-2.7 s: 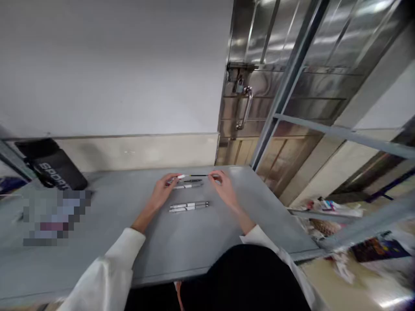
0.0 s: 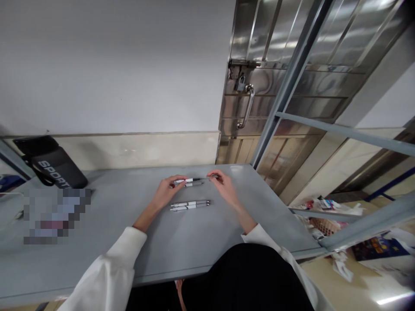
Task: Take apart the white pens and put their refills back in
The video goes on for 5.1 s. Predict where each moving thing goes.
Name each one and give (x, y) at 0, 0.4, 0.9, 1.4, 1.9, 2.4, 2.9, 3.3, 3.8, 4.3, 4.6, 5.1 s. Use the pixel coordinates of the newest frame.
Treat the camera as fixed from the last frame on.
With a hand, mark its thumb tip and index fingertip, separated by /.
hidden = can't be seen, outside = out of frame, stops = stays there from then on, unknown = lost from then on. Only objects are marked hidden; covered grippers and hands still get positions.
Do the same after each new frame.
white pen: (185, 181) (188, 182) (191, 184) (192, 183) (191, 183) (191, 184) (191, 185) (187, 180) (193, 186) (212, 174) (218, 180) (220, 179)
grey pen grip tip: (215, 177) (207, 180) hidden hidden hidden hidden hidden hidden hidden hidden hidden hidden
left hand: (186, 181)/(189, 179) (189, 183)/(192, 181) (191, 186)/(194, 183) (191, 185)/(194, 182) (192, 185)/(194, 182) (191, 185)/(193, 182) (192, 186)/(194, 184) (190, 181)/(186, 173) (196, 186)/(198, 183) (178, 173)/(184, 174) (176, 174)/(183, 176) (176, 176)/(180, 181)
right hand: (211, 177)/(208, 177) (204, 180)/(203, 179) (204, 178)/(202, 180) (205, 178)/(201, 178) (204, 180)/(201, 179) (205, 181)/(200, 180) (204, 180)/(201, 180) (202, 181)/(198, 182) (199, 179)/(195, 180) (220, 166)/(218, 167) (230, 163)/(227, 172) (234, 162)/(231, 171)

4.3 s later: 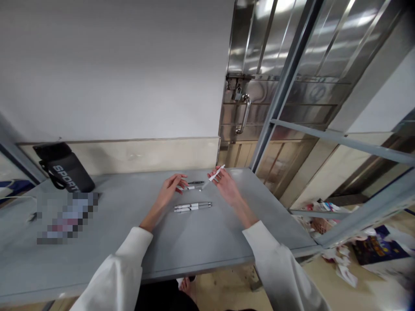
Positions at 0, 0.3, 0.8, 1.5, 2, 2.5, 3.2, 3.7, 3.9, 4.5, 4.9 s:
white pen: (213, 177) (219, 183) (221, 182) (222, 179) (223, 179) (226, 178) (226, 178) (226, 177) (220, 179) (198, 185) (196, 184)
left hand: (182, 176)/(187, 178) (180, 177)/(186, 180) (180, 180)/(183, 184) (182, 182)/(181, 191) (183, 183)/(182, 192) (184, 184)/(183, 192) (185, 185)/(184, 193) (187, 184)/(188, 187) (189, 184)/(190, 182) (191, 184)/(191, 184) (187, 184)/(187, 182)
right hand: (220, 169)/(219, 170) (230, 166)/(227, 175) (233, 165)/(230, 174) (236, 165)/(234, 170) (237, 166)/(235, 169) (241, 166)/(238, 169) (240, 165)/(238, 168) (236, 164)/(234, 170) (219, 171)/(220, 169) (206, 183)/(204, 186) (208, 181)/(206, 186)

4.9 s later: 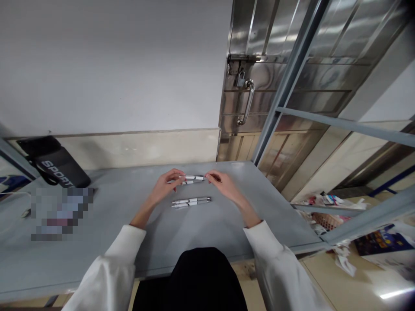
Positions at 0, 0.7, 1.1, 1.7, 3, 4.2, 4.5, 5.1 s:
white pen: (194, 178) (189, 197) (188, 198) (192, 197) stops
left hand: (185, 178)/(185, 176) (179, 200)/(179, 200) (178, 207)/(181, 200) (179, 191)/(180, 192) (185, 178)/(187, 185) (190, 179)/(196, 176) stops
right hand: (207, 175)/(205, 180) (199, 195)/(198, 197) (200, 205)/(198, 197) (199, 203)/(197, 196) (205, 179)/(204, 183) (199, 179)/(198, 175) (200, 178)/(198, 178) (201, 176)/(197, 177)

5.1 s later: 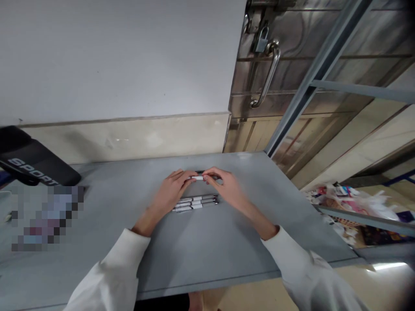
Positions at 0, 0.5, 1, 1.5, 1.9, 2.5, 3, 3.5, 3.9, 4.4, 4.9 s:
white pen: (198, 178) (198, 177) (197, 178) (189, 175) (187, 174) (189, 175) (181, 176) (185, 176) stops
black pen refill: hidden hidden hidden (203, 172) (201, 171) (204, 172) (210, 159) stops
grey pen grip tip: hidden hidden (212, 175) (220, 167) (231, 165) (223, 175) (233, 165) (233, 169) (233, 168) stops
left hand: (195, 181)/(200, 177) (195, 179)/(198, 178) (192, 178)/(196, 184) (192, 178)/(200, 173) (190, 176)/(197, 171) (192, 178)/(201, 172) (183, 177)/(187, 172) (185, 178)/(191, 174) stops
right hand: (206, 176)/(202, 177) (206, 178)/(204, 174) (209, 177)/(206, 174) (215, 168)/(212, 169) (223, 164)/(221, 164) (212, 170)/(212, 179) (225, 161)/(222, 162) (224, 162)/(221, 161) (225, 160)/(222, 164) (229, 157)/(224, 168) (223, 160)/(220, 163)

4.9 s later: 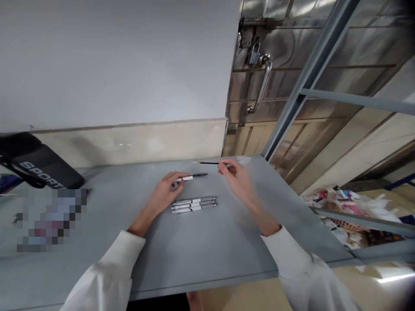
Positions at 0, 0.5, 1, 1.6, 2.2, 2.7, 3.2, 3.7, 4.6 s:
black pen refill: (207, 162) (211, 164) (207, 164) (207, 166) (209, 170) (210, 171) (208, 172) (202, 175) hidden
grey pen grip tip: (230, 168) (230, 168) (230, 169) (230, 169) hidden hidden hidden (218, 177) (221, 171)
right hand: (221, 163)/(218, 165) (228, 159)/(222, 172) (221, 164)/(218, 169) (221, 165)/(218, 165) (224, 162)/(222, 176) (224, 162)/(223, 177) (222, 163)/(222, 178) (209, 173)/(207, 177) (220, 170)/(215, 169)

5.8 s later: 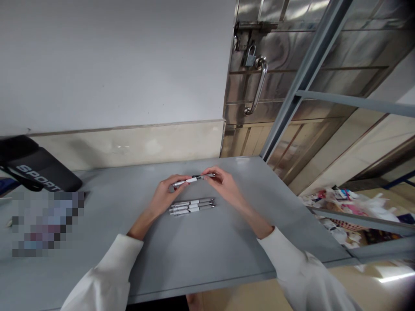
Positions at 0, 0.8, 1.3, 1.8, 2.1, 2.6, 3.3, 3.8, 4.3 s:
white pen: (187, 181) (191, 182) (191, 182) (190, 182) (191, 182) (190, 183) (191, 183) (185, 183) (185, 196)
left hand: (187, 183)/(192, 179) (190, 185)/(194, 180) (189, 185)/(193, 180) (189, 185)/(192, 180) (189, 185)/(192, 180) (189, 185)/(192, 180) (189, 186)/(192, 181) (187, 184)/(188, 182) (193, 184)/(188, 196)
right hand: (207, 176)/(203, 175) (205, 176)/(203, 179) (207, 175)/(201, 179) (205, 178)/(201, 177) (205, 179)/(200, 178) (206, 176)/(201, 179) (206, 177)/(200, 180) (204, 179)/(197, 181) (199, 175)/(193, 174)

